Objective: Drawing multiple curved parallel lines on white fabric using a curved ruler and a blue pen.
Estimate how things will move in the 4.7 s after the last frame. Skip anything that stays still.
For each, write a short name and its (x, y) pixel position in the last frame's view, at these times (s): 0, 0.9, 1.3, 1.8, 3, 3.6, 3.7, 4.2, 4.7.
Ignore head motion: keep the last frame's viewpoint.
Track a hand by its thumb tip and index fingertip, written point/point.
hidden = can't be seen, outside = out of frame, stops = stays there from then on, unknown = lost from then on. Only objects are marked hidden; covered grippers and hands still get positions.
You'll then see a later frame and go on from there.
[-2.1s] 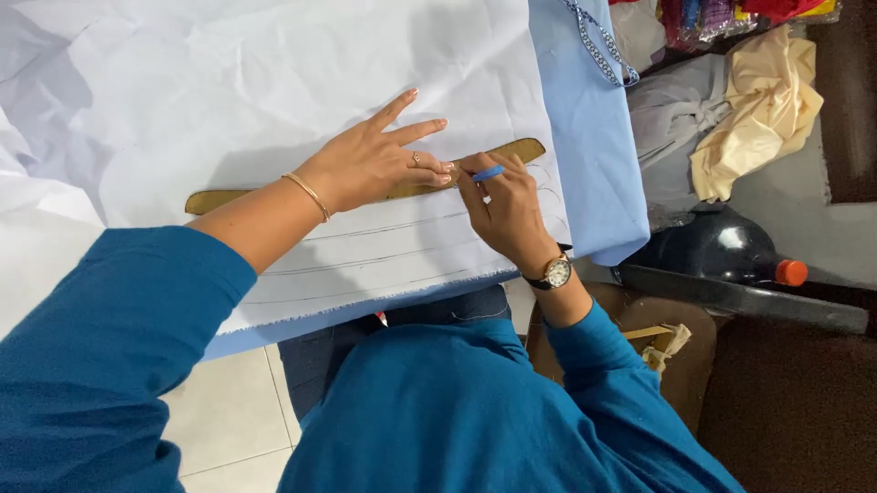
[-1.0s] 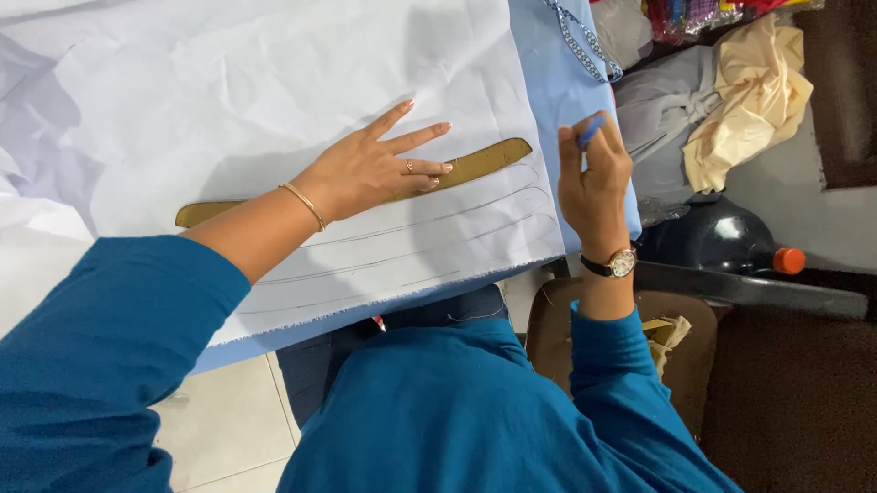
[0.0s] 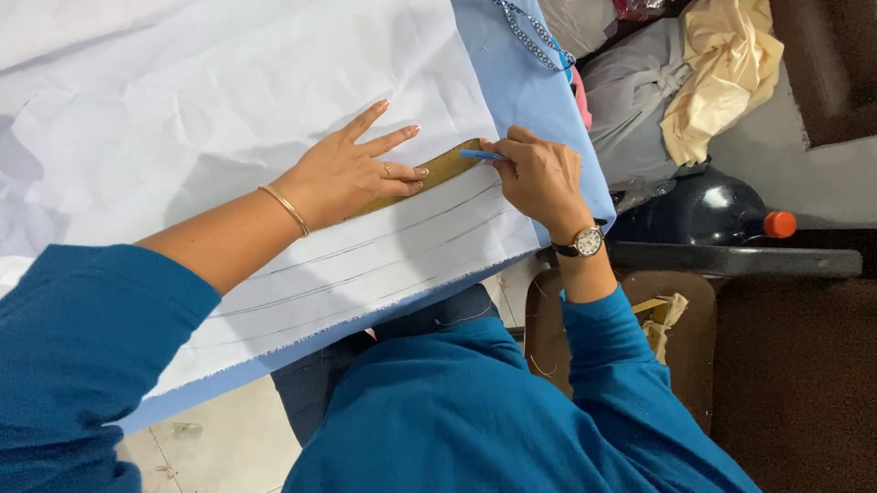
curved tan ruler: (349, 211) (394, 197) stops
blue pen: (485, 155) (488, 151) (561, 131) (535, 152) (525, 142) (525, 139) (526, 140) (527, 141) (505, 158)
left hand: (362, 189)/(413, 189) (410, 171)/(455, 166) (405, 165)/(472, 166) (414, 171)/(464, 165) (414, 171)/(466, 164) (414, 174)/(463, 171) (413, 172)/(463, 170) (411, 171)/(464, 172) (403, 173)/(472, 162)
right hand: (492, 156)/(487, 155) (493, 149)/(497, 156) (559, 118)/(529, 121) (520, 143)/(515, 148) (509, 134)/(507, 142) (508, 130)/(509, 141) (509, 131)/(509, 140) (513, 132)/(511, 140) (486, 150)/(485, 158)

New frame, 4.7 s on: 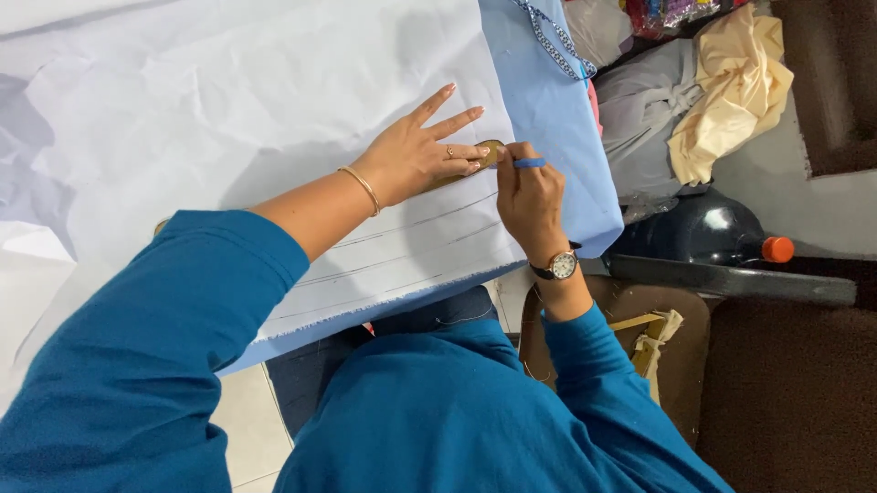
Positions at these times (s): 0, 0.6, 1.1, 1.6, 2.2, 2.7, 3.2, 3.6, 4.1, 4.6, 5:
curved tan ruler: (411, 193) (412, 194) (412, 194) (412, 194) (414, 193) (415, 194) (412, 193) (410, 191) (409, 191) (347, 205) (397, 193)
blue pen: (523, 163) (554, 140) (545, 133) (549, 134) (542, 128) (548, 145) (545, 133) (536, 118) (521, 111) (516, 114) (508, 116)
left hand: (417, 171)/(487, 165) (422, 170)/(480, 174) (416, 172)/(481, 176) (420, 169)/(481, 174) (423, 175)/(486, 170) (423, 169)/(482, 171) (420, 173)/(482, 175) (420, 160)/(488, 175) (417, 160)/(481, 174) (414, 168)/(487, 170) (414, 152)/(478, 173)
right hand: (505, 153)/(503, 162) (542, 129)/(538, 142) (532, 122)/(528, 136) (535, 124)/(536, 141) (529, 116)/(525, 130) (535, 133)/(534, 148) (531, 121)/(531, 137) (523, 107)/(522, 124) (501, 103)/(495, 130) (501, 101)/(494, 131) (493, 107)/(482, 135)

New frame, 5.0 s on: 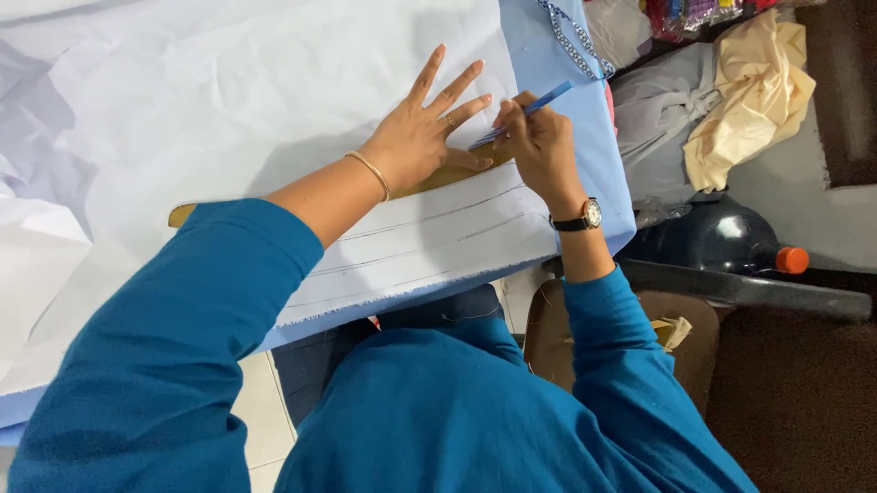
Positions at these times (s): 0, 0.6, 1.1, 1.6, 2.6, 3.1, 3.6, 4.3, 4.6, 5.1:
curved tan ruler: (408, 188) (406, 188) (362, 193) (350, 195) stops
blue pen: (523, 114) (510, 115) (512, 115) (502, 165) (500, 168) (500, 164) (517, 125) (490, 128) (444, 147) (437, 135)
left hand: (427, 148)/(491, 170) (429, 151)/(484, 168) (424, 169)/(491, 166) (421, 160)/(481, 174) (423, 196)/(442, 172) (467, 224)/(443, 172) (462, 223)/(442, 175) stops
right hand: (509, 103)/(496, 132) (483, 109)/(478, 145) (490, 108)/(491, 142) (508, 165)/(496, 152) (495, 163)/(499, 165) (498, 166)/(503, 169) (501, 106)/(488, 130) (470, 114)/(471, 137) (421, 132)/(427, 153) (422, 125)/(421, 144)

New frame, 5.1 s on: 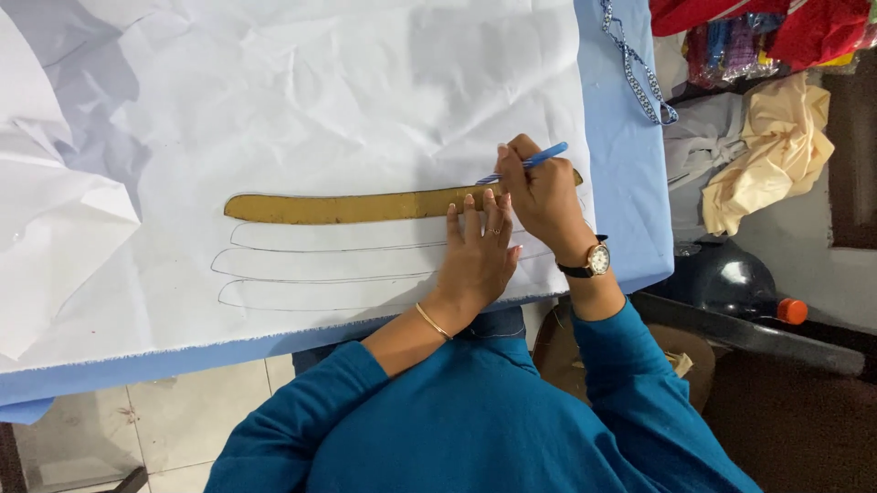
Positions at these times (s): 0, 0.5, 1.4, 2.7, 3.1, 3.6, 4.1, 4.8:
curved tan ruler: (411, 205) (411, 204) (410, 205) (433, 243) (421, 168) (414, 170) stops
blue pen: (523, 164) (456, 171) (443, 180) (597, 218) (596, 130) (607, 126) stops
left hand: (516, 247)/(507, 202) (511, 248)/(506, 212) (511, 246)/(502, 211) (403, 302)/(391, 255) (384, 224)/(374, 180) (378, 224)/(363, 183) (378, 225)/(358, 185) (378, 226)/(361, 191)
right hand: (511, 153)/(504, 170) (436, 166)/(430, 179) (418, 180)/(415, 186) (549, 237)/(574, 202) (557, 147)/(575, 114) (563, 138)/(587, 107) stops

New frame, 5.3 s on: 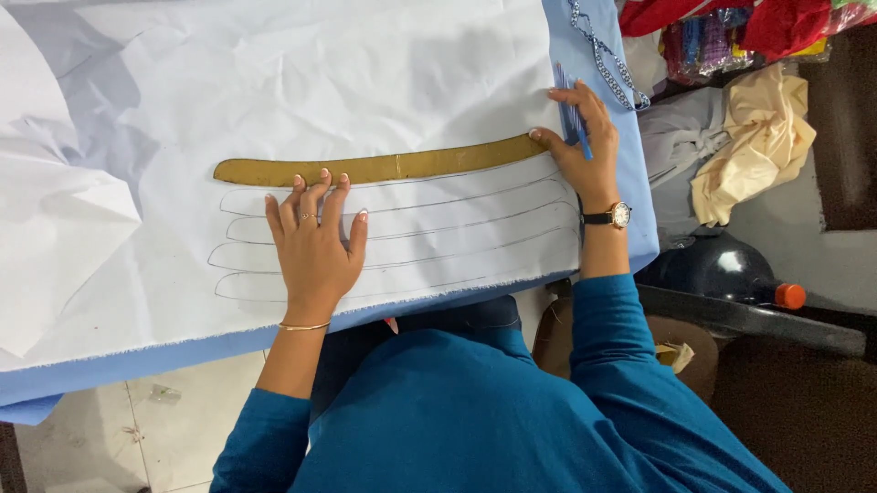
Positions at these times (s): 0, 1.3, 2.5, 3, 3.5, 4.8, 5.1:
left hand: (360, 213)/(346, 182) (360, 216)/(346, 186) (395, 209)/(385, 172) (392, 209)/(386, 173) (393, 217)/(386, 177) (395, 214)/(400, 174) (406, 218)/(407, 174)

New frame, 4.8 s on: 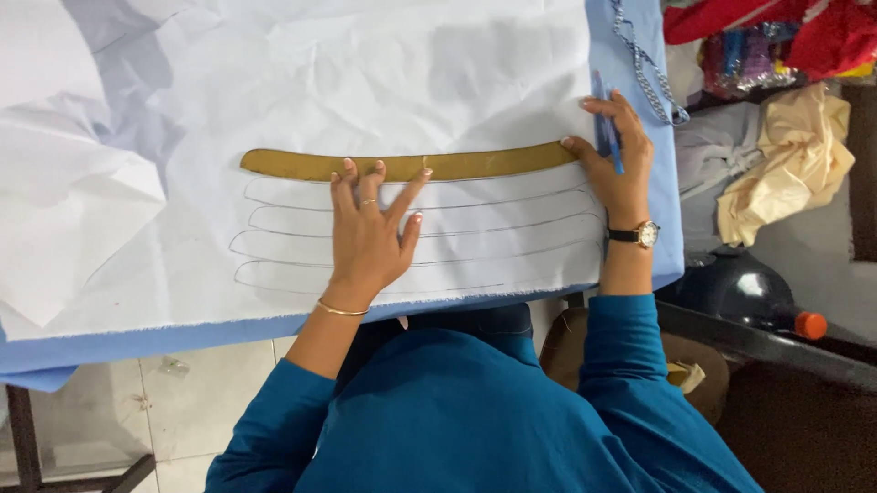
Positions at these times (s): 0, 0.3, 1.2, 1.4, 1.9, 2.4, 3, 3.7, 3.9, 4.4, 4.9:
blue pen: (608, 125) (609, 123) (619, 125) (618, 124) (611, 128) (615, 128) (618, 128) (658, 140) (582, 130) (606, 119) (604, 118)
left hand: (416, 211)/(425, 172) (427, 216)/(431, 172) (430, 213)/(431, 173) (431, 214)/(431, 175) (426, 218)/(429, 176) (427, 219)/(432, 177) (429, 219)/(432, 175) (434, 217)/(440, 177) stops
right hand: (566, 137)/(586, 109) (563, 133)/(587, 107) (579, 137)/(596, 106) (578, 136)/(596, 108) (568, 136)/(588, 111) (571, 133)/(593, 108) (574, 134)/(596, 108) (622, 115)/(607, 105) (559, 127)/(545, 142) (575, 118)/(573, 124) (586, 117)/(575, 122)

